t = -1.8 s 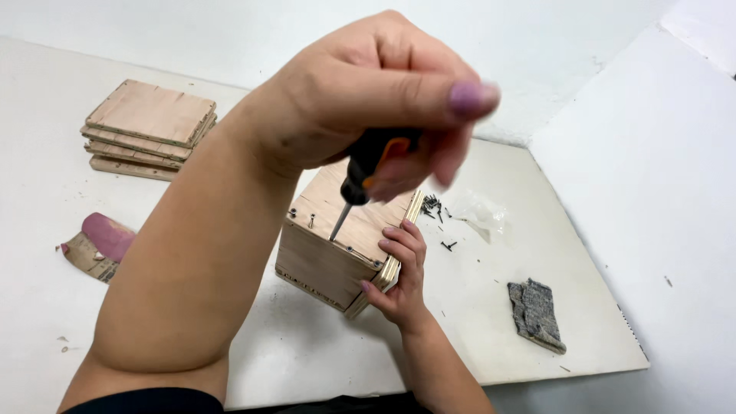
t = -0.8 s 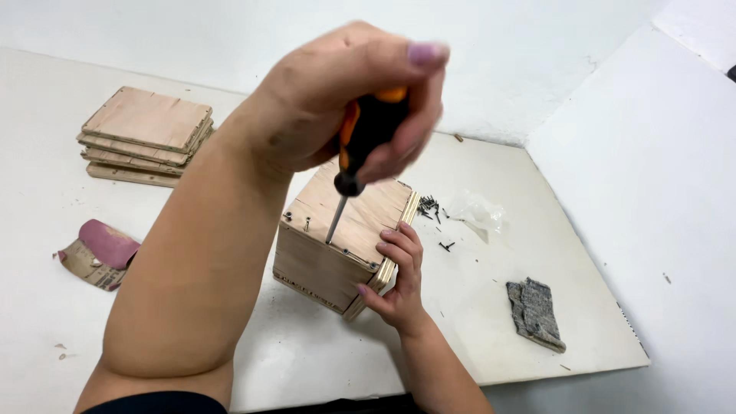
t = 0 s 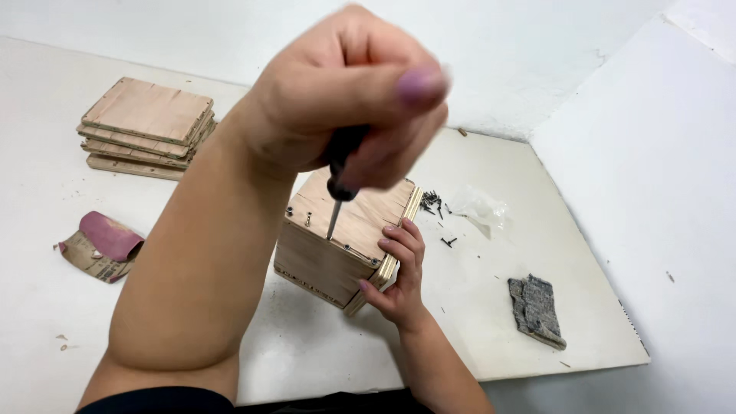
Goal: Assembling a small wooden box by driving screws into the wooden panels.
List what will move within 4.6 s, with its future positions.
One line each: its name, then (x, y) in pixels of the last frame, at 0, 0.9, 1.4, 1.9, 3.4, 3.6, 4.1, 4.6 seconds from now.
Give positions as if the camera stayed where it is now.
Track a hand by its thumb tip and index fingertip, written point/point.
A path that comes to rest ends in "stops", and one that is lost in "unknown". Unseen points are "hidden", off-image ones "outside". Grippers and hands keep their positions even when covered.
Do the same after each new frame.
black and orange screwdriver: (344, 163) (338, 127) (360, 75) (361, 134) (338, 118) (328, 112) (339, 105) (328, 106)
small plywood box: (344, 238) (344, 235) (343, 237) (342, 236) (354, 233) stops
left hand: (427, 58)/(368, 137) outside/(380, 42) (441, 16)/(393, 43) (426, 20)/(447, 68) (400, 8)/(369, 73) outside/(347, 39) outside/(352, 5) outside/(321, 29)
right hand: (360, 281)/(381, 246) (360, 281)/(381, 248) (360, 280)/(381, 247) (360, 282)/(381, 247) (384, 274)/(400, 242) (395, 272)/(408, 241) stops

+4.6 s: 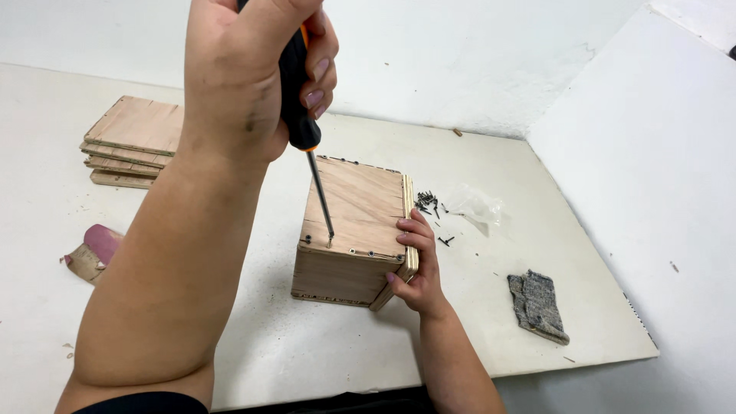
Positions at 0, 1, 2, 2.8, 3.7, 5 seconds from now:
black and orange screwdriver: (298, 109) (303, 102) (388, 139) (348, 137) (348, 165) (331, 187)
left hand: outside/(286, 39) outside/(297, 22) (468, 76)/(434, 119) outside/(386, 71) (476, 15)/(407, 90) outside/(371, 33)
right hand: (388, 272)/(400, 241) (388, 274)/(399, 243) (416, 226)/(387, 195) (363, 153)/(346, 132) (346, 174)/(386, 175) (389, 268)/(399, 238)

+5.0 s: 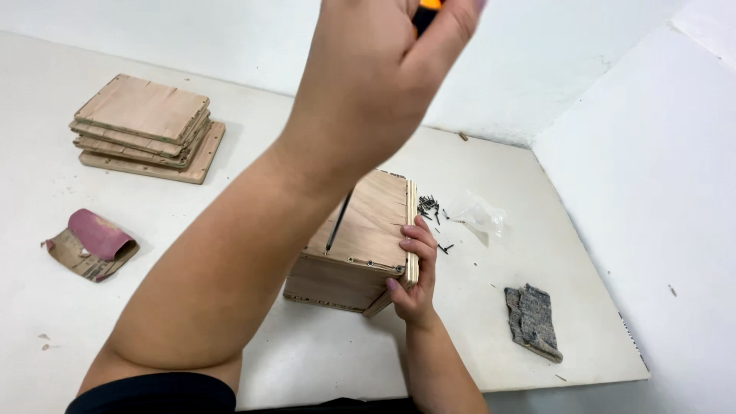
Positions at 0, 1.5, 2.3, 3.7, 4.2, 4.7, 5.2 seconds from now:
black and orange screwdriver: (346, 202) (470, 63) (413, 154) (440, 166) (423, 135) (410, 121) (467, 65)
left hand: outside/(406, 36) (531, 59)/(484, 85) (444, 50)/(409, 88) (485, 110)/(466, 149) (480, 83)/(455, 94) (481, 53)/(463, 74) (512, 63)/(517, 86)
right hand: (390, 277)/(403, 246) (405, 263)/(422, 219) (403, 263)/(417, 219) stops

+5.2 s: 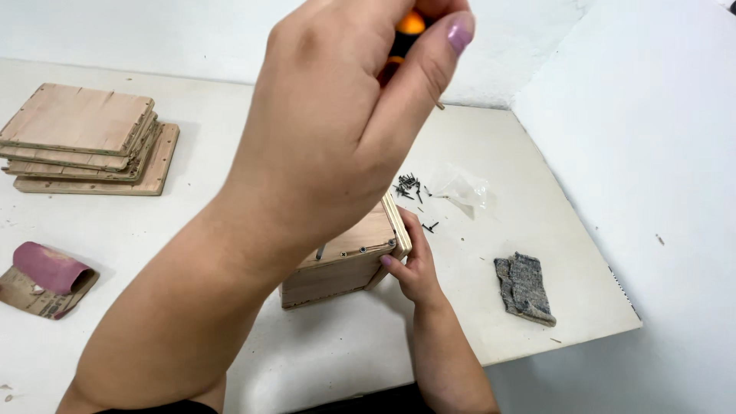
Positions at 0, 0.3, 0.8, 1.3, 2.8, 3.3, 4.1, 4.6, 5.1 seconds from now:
black and orange screwdriver: (400, 46) (307, 186) (385, 28) (302, 129) (339, 192) (348, 166) (425, 102) (375, 183) (370, 105)
small plywood box: (343, 250) (337, 235) (339, 242) (335, 237) (335, 249) (333, 244) (346, 277) (335, 261) (342, 257)
left hand: (455, 39)/(468, 66) (312, 17)/(318, 110) (449, 7)/(417, 54) (302, 39)/(340, 90) (403, 122)/(428, 166) (408, 115)/(409, 122) (503, 144)/(493, 107) (433, 206)/(466, 185) (459, 97)/(414, 85)

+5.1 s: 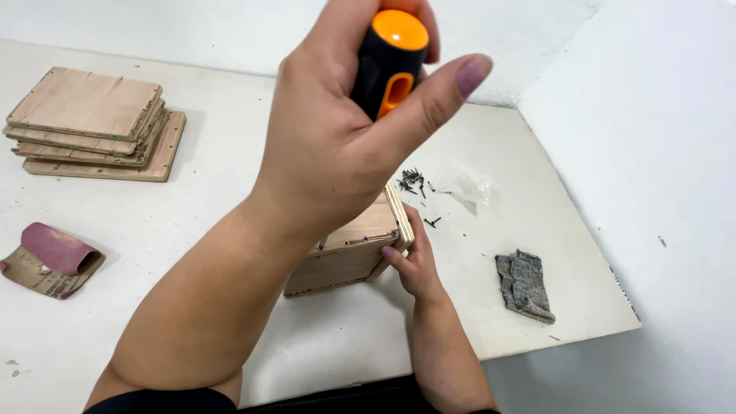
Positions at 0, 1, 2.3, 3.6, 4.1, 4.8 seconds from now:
black and orange screwdriver: (386, 75) (248, 110) (333, 134) (311, 188) (290, 163) (225, 205)
small plywood box: (347, 239) (338, 216) (323, 241) stops
left hand: (474, 67)/(430, 57) outside/(264, 33) (397, 1)/(344, 37) outside/(348, 4) outside/(398, 112) (320, 67)/(291, 136)
right hand: (383, 246)/(391, 202) (383, 244)/(391, 202) (383, 221)/(388, 170) (302, 135)/(342, 151) (301, 185)/(293, 155) (257, 211)/(253, 147)

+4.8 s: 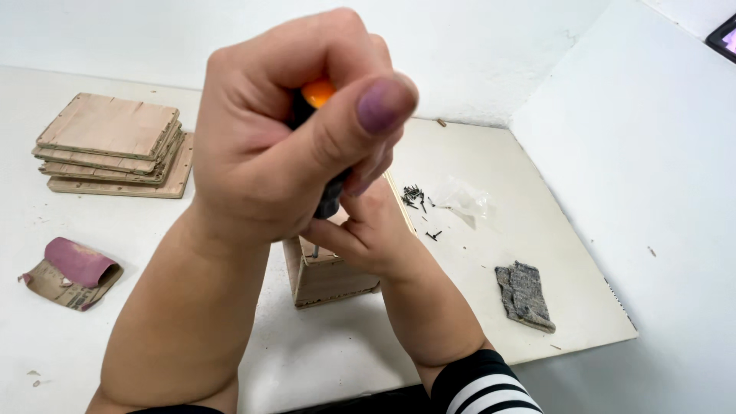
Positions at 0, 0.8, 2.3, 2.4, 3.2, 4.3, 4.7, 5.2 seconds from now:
black and orange screwdriver: (324, 178) (316, 158) (364, 74) (336, 173) (285, 187) (328, 160) (356, 80) (329, 149)
left hand: (404, 83)/(366, 132) (373, 83)/(365, 149) (428, 42)/(394, 95) (427, 82)/(379, 138) (307, 44)/(288, 125) (421, 62)/(372, 127) (402, 37)/(409, 104) (409, 32)/(397, 115)
right hand: (298, 208)/(295, 154) (331, 215)/(301, 204) (329, 182)/(352, 194) (308, 180)/(330, 178) (322, 210)/(320, 191) (313, 202)/(329, 183) (326, 183)/(349, 154) (330, 180)/(334, 167)

